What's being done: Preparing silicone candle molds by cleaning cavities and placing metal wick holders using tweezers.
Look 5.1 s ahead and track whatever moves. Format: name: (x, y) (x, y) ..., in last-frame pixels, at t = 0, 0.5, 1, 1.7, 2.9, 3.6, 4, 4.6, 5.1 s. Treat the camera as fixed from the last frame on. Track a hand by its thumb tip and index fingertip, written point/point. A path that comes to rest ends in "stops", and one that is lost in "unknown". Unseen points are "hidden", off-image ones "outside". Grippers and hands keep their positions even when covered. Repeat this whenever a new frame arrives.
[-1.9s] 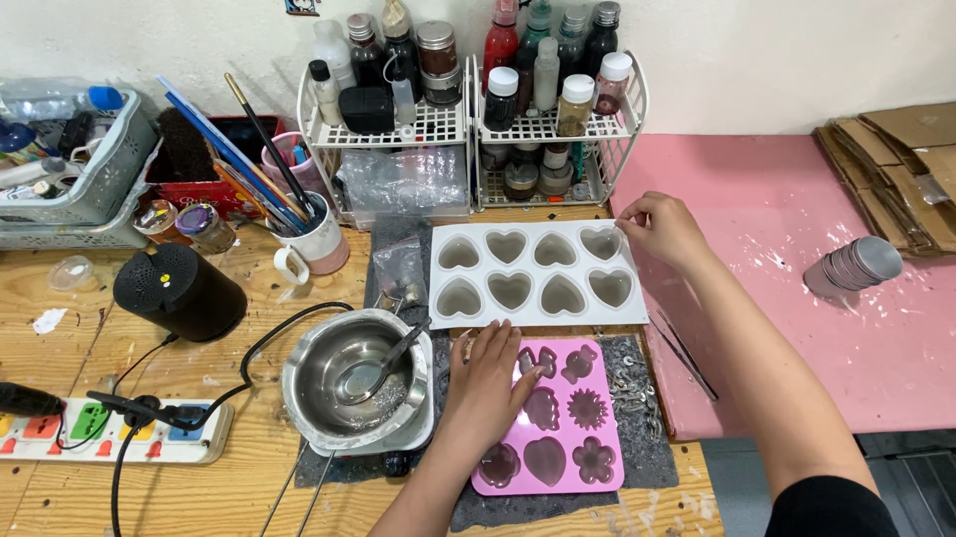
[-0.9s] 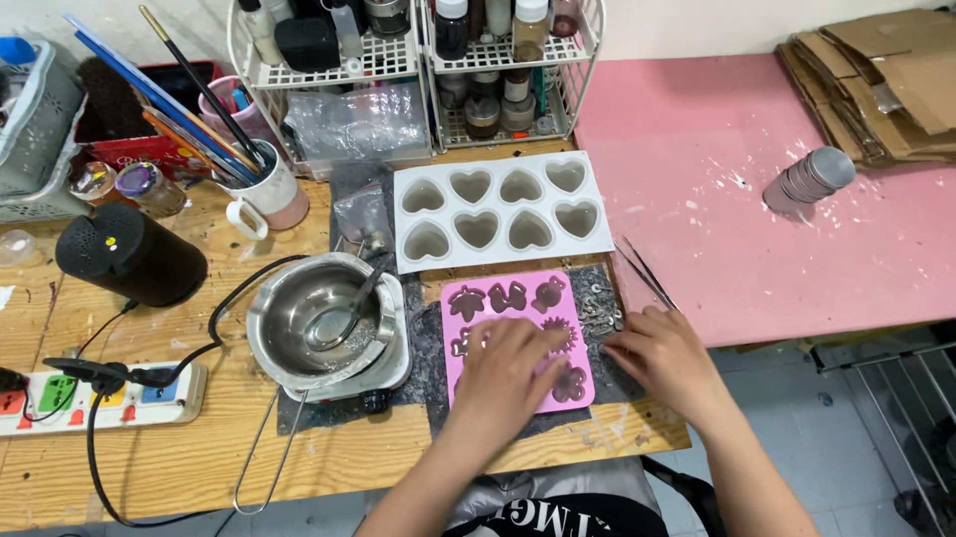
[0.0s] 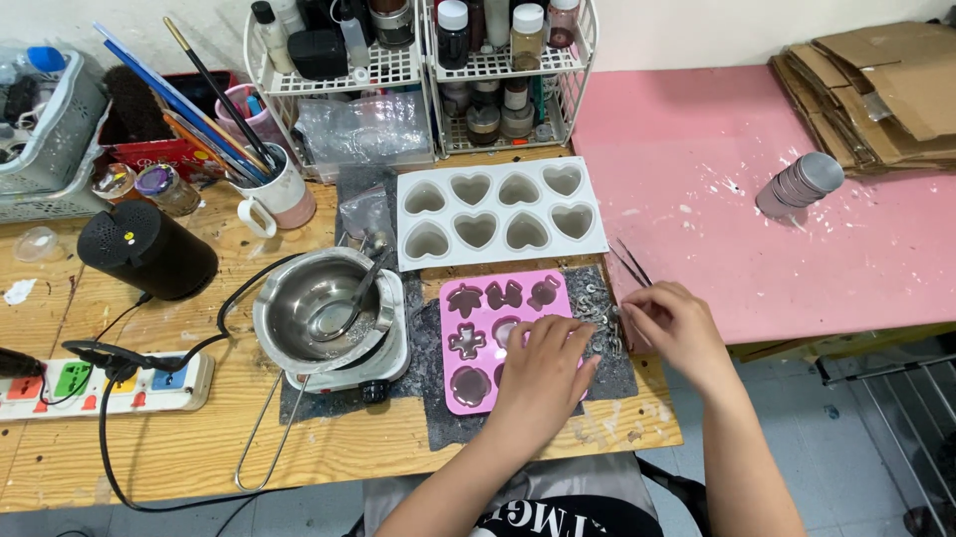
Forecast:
short candle wick with metal tab: (623, 313) (582, 394) (549, 421) (542, 422) (538, 462) (558, 385) (516, 338) stops
left hand: (596, 365)/(589, 329) (569, 406)/(574, 388) (535, 433)/(532, 413) (528, 431)/(526, 410) (518, 460)/(516, 441) (502, 417)/(502, 399) (500, 390)/(496, 367) stops
right hand: (630, 311)/(629, 302) (593, 401)/(595, 387) (554, 431)/(555, 416) (544, 426)/(547, 408) (547, 466)/(543, 463) (565, 398)/(566, 383) (519, 344)/(514, 333) (514, 343)/(506, 331) (514, 342)/(506, 330)

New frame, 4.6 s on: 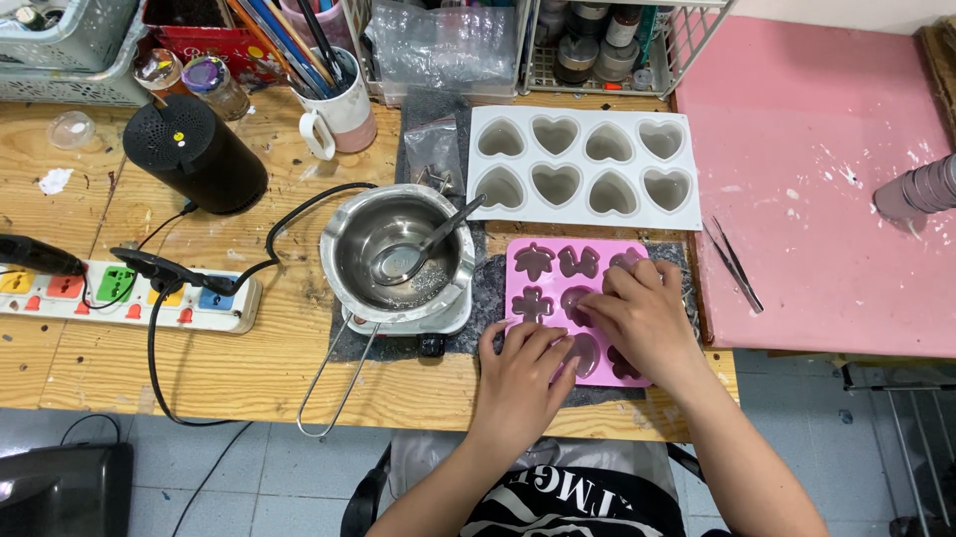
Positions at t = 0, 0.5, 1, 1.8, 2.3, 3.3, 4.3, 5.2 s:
left hand: (575, 367)/(568, 343) (574, 367)/(568, 344) (575, 369)/(569, 344) (574, 369)/(568, 344) (576, 369)/(570, 345) (674, 415)/(666, 390) (708, 414)/(700, 375) (679, 320)/(657, 311)
right hand: (589, 318)/(583, 303) (589, 317)/(582, 302) (587, 312)/(585, 300) (586, 317)/(591, 306) (590, 319)/(588, 303) (683, 343)/(691, 319) (689, 286)/(694, 277) (699, 282)/(696, 277)

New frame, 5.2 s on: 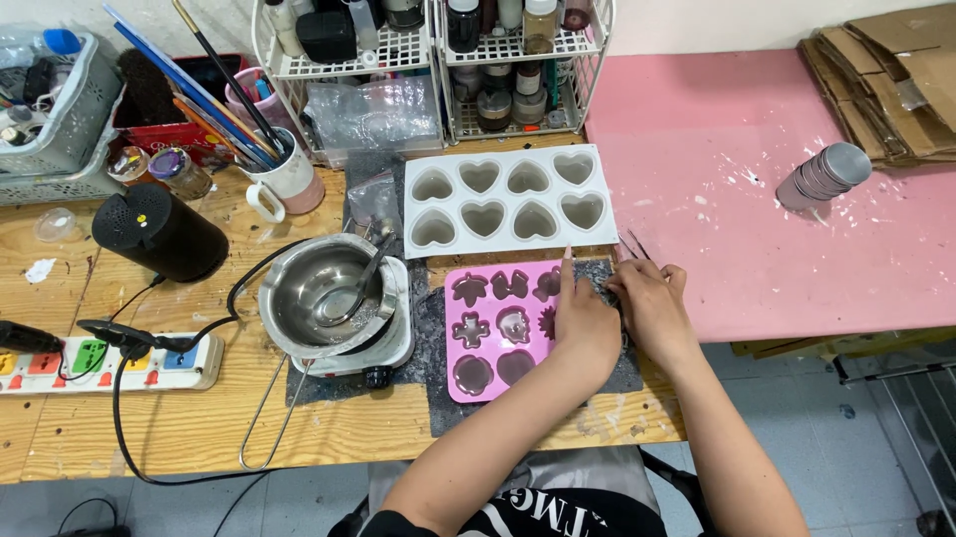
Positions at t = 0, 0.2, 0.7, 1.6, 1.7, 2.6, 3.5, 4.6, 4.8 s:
short candle wick with metal tab: hidden hidden (619, 270) (581, 385) (580, 395) (565, 404) (595, 377) (559, 388) (567, 348)
left hand: (603, 326)/(587, 321) (606, 329)/(589, 319) (604, 326)/(588, 326) (566, 400)/(571, 376) (559, 412)/(566, 389) (547, 413)/(554, 389) (505, 377)/(512, 359) (547, 399)/(545, 378) (542, 394)/(532, 355)
right hand: (613, 289)/(611, 284) (616, 285)/(614, 282) (626, 273)/(626, 270) (596, 389)/(596, 374) (595, 404)/(595, 385) (577, 417)/(577, 396) (605, 385)/(609, 373) (573, 396)/(575, 379) (581, 354)/(579, 337)

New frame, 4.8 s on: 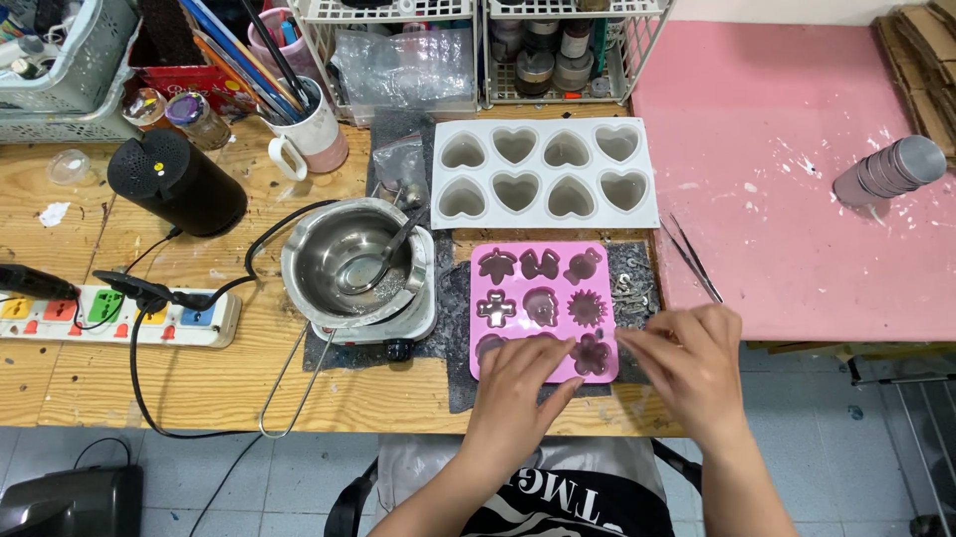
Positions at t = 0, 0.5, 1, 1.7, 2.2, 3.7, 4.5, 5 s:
short candle wick with metal tab: (606, 337) (583, 308) stops
short candle wick with metal tab: hidden hidden hidden hidden hidden hidden (587, 411) (551, 413)
left hand: (579, 385)/(570, 343) (577, 386)/(566, 350) (577, 386)/(568, 350) (576, 388)/(568, 350) (615, 410)/(616, 386) (680, 421)/(653, 363) (572, 416)/(576, 405) (538, 420)/(537, 409)
right hand: (623, 346)/(624, 328) (602, 318)/(591, 308) (595, 319)/(590, 308) (621, 319)/(612, 302) (665, 356)/(668, 333) (654, 297)/(657, 287) (599, 421)/(595, 398) (562, 423)/(556, 404)

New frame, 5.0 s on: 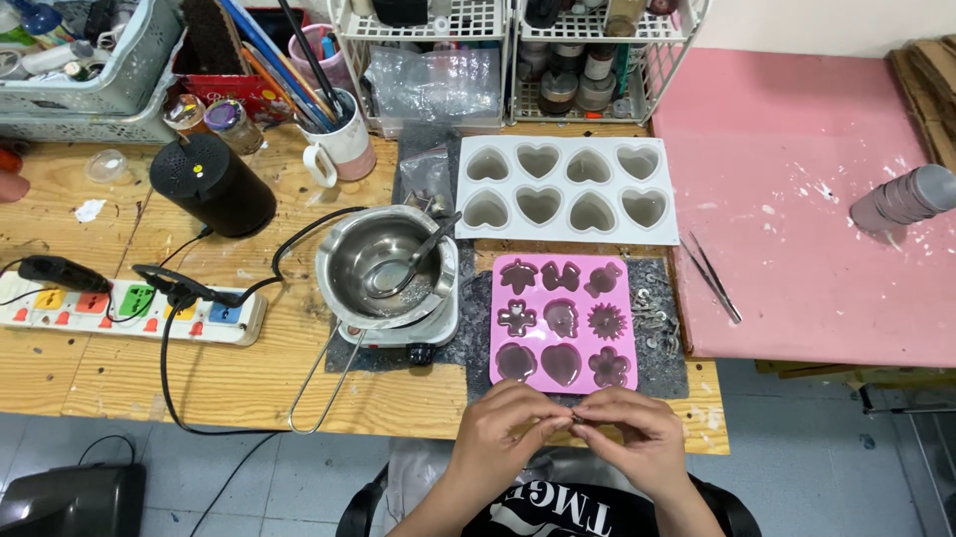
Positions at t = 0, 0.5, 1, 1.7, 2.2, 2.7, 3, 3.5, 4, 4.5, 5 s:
short candle wick with metal tab: (574, 419) (558, 400) (553, 407) (561, 403) (559, 401) (549, 372) (523, 363) stops
left hand: (562, 425)/(562, 414) (549, 409)/(551, 390) (541, 422)/(543, 406) (544, 420)/(546, 404) (544, 417)/(544, 404) (521, 392)/(510, 359) (522, 395)/(502, 347) (525, 398)/(501, 343) (525, 399)/(501, 342) (525, 398)/(499, 343) (551, 411)/(547, 382)
right hand: (582, 430)/(578, 411) (568, 416)/(562, 395) (551, 431)/(551, 401) (558, 428)/(560, 406) (559, 418)/(561, 401) (565, 381)/(562, 362) (534, 374)/(525, 356) (534, 374)/(520, 356) (533, 370)/(519, 353) (549, 369)/(525, 347) (697, 349)/(705, 330)

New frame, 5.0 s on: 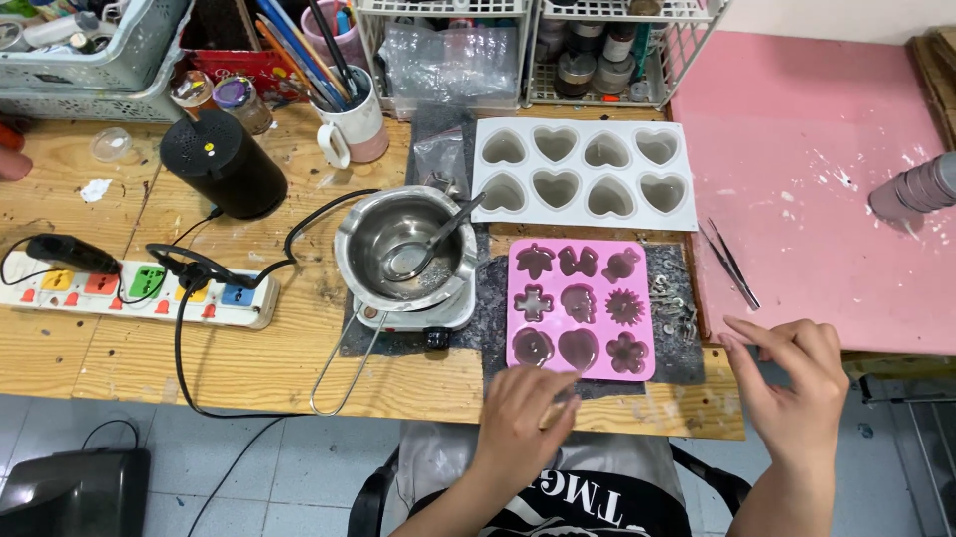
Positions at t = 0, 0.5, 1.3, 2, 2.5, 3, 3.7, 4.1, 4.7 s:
short candle wick with metal tab: hidden hidden hidden (715, 362) (679, 384) (686, 382) (674, 364) (646, 356) (638, 354)
left hand: (574, 403)/(571, 373) (652, 444)/(652, 423) (731, 417)/(721, 381) (713, 381)/(715, 350) (682, 400)/(688, 375) (670, 397)/(682, 378) (653, 387)/(656, 340) (624, 393)/(634, 371) (622, 394)/(626, 379)
right hand: (726, 342)/(736, 323) (732, 341)/(742, 317) (691, 268)/(698, 263) (719, 372)/(727, 358) (691, 392)/(703, 379) (690, 394)/(697, 379) (700, 380)/(701, 362) (664, 368)/(659, 350) (651, 367)/(646, 350)

